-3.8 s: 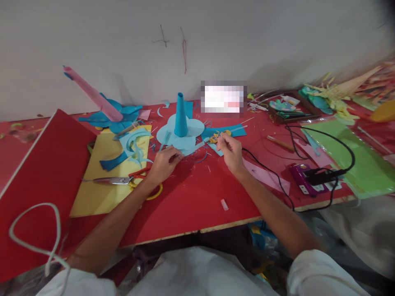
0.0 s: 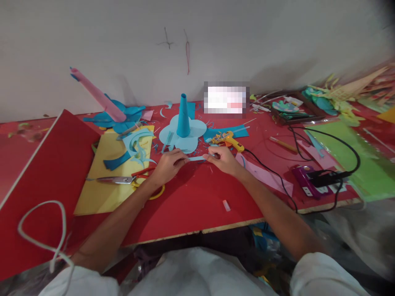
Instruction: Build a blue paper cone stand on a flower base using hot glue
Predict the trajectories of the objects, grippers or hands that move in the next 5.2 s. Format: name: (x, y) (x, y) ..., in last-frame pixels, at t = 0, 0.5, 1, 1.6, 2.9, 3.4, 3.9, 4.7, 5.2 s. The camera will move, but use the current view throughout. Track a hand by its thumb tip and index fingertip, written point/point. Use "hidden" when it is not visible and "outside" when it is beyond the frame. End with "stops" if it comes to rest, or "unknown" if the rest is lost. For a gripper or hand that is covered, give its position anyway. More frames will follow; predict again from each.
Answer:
yellow hot glue gun: (231, 141) (231, 141) (231, 141) (231, 141) (231, 141) (231, 141) (231, 141) (228, 138) (232, 129)
light blue paper strip: (196, 159) (196, 159) (196, 157) (170, 142) (168, 131) (200, 159) (201, 154) (197, 155) (184, 143)
light blue paper strip: hidden hidden hidden hidden hidden (195, 179) (181, 177) (178, 169) (176, 163)
dark blue paper scrap: (226, 132) (226, 132) (226, 132) (226, 132) (226, 132) (226, 132) (226, 132) (226, 132) (214, 123)
left hand: (188, 158)/(188, 162) (188, 158)/(186, 162) (185, 156)/(185, 160) (176, 149)/(177, 153) (161, 139)/(160, 139) (190, 162)/(191, 166) (187, 161)/(195, 166) (190, 164)/(195, 165) (188, 158)/(192, 158)
right hand: (202, 155)/(218, 159) (203, 154)/(215, 160) (204, 153)/(216, 159) (213, 143)/(223, 154) (212, 145)/(212, 150) (204, 154)/(204, 154) (208, 147)/(208, 148) (223, 146)/(231, 141) (230, 135)/(237, 131)

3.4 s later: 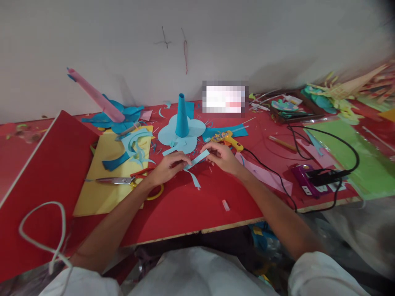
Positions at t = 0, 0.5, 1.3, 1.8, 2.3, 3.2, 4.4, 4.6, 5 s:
yellow hot glue gun: (230, 141) (230, 141) (227, 138) (231, 128) (226, 133) (228, 135) (237, 125) (236, 123) (228, 129)
light blue paper strip: (198, 159) (199, 154) (196, 155) (182, 143) (190, 150) (205, 156) (205, 156) (205, 156) (196, 146)
light blue paper strip: (194, 179) (180, 177) (177, 169) (175, 163) (182, 161) hidden hidden hidden (182, 165)
dark blue paper scrap: (225, 132) (225, 132) (225, 132) (212, 123) (208, 130) (217, 131) (217, 137) (214, 137) (214, 137)
left hand: (188, 162)/(190, 165) (186, 161)/(194, 166) (189, 163)/(194, 165) (187, 158)/(191, 158) (189, 164)/(193, 164) (193, 151)/(202, 154) (190, 150)/(201, 151) (188, 151)/(200, 153) (188, 155)/(197, 156)
right hand: (203, 154)/(203, 154) (207, 146)/(206, 148) (222, 146)/(230, 140) (229, 135)/(236, 130) (222, 138)/(229, 136) (224, 140)/(232, 143) (235, 129)/(236, 133) (232, 129)/(233, 131) (221, 137)/(226, 134)

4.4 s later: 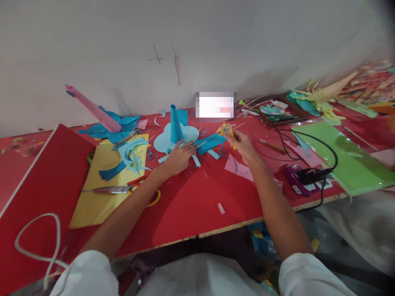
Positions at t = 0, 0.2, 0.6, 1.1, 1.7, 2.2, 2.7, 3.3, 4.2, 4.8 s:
yellow hot glue gun: (228, 132) (227, 130) (219, 135) (214, 140) (213, 141) (213, 142) (213, 142) (212, 142) (223, 138) (223, 142)
light blue paper strip: (196, 160) (196, 160) (189, 153) (193, 162) (192, 164) stops
light blue paper strip: hidden hidden (178, 172) (172, 168) (175, 167) (176, 165) (194, 158) hidden hidden hidden
left hand: (185, 157)/(196, 157) (183, 158)/(195, 159) (183, 161)/(192, 162) (185, 162)/(189, 166) (187, 163)/(188, 168) (186, 163)/(188, 166) (187, 166)/(188, 164) (187, 166)/(189, 167) (186, 166)/(189, 166) (191, 171)/(182, 170)
right hand: (226, 135)/(227, 138) (224, 135)/(225, 136) (214, 142)/(219, 140) (211, 148)/(217, 143) (213, 148)/(215, 142) (214, 148)/(215, 143) (215, 148)/(215, 143) (214, 148)/(215, 143) (220, 144)/(226, 140) (227, 136)/(228, 140)

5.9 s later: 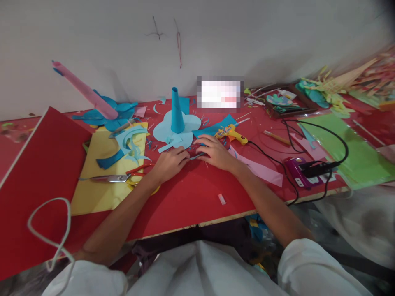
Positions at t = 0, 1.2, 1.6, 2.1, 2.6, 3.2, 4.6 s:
right hand: (197, 157)/(195, 156) (211, 141)/(202, 143) (195, 162)/(192, 151) (204, 143)/(202, 148) (199, 152)/(200, 155) (207, 145)/(209, 149) (210, 139)/(213, 145)

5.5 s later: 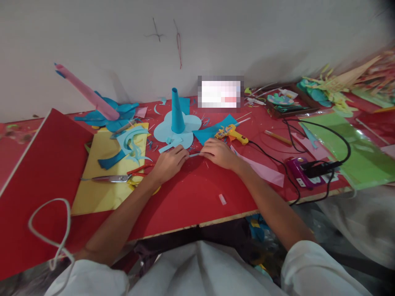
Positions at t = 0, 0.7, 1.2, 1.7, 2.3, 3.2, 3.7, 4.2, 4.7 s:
left hand: (187, 156)/(187, 158) (187, 155)/(187, 158) (187, 155)/(187, 158) (187, 155)/(186, 158) (188, 161)/(190, 163) (185, 152)/(184, 154) (184, 147)/(178, 154) (186, 152)/(186, 144) (185, 152)/(185, 156)
right hand: (198, 154)/(201, 158) (199, 153)/(201, 156) (201, 151)/(202, 154) (202, 150)/(202, 154) (194, 162)/(195, 164) (202, 150)/(203, 152) (200, 151)/(201, 154) (201, 148)/(202, 151) (200, 147)/(200, 151)

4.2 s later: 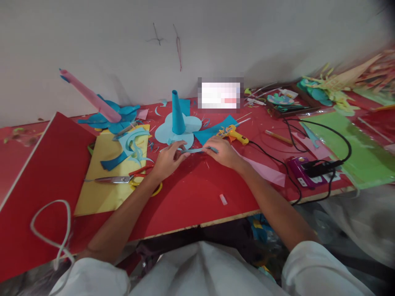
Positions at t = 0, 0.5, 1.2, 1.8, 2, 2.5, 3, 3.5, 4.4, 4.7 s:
light blue paper strip: (194, 150) (194, 150) (190, 153) (190, 145) (184, 138) (186, 144) stops
left hand: (187, 153)/(186, 145) (186, 153)/(186, 157) (187, 154)/(187, 156) (179, 146)/(178, 152) (177, 143)/(175, 150) (181, 148)/(180, 150) (185, 150)/(182, 155) (185, 151)/(183, 155) (184, 152)/(182, 157) (181, 151)/(181, 156)
right hand: (202, 149)/(203, 152) (201, 148)/(201, 151) (192, 154)/(193, 158) (196, 141)/(200, 145) (191, 128)/(195, 135) (187, 138)/(192, 144) (187, 140)/(202, 146) stops

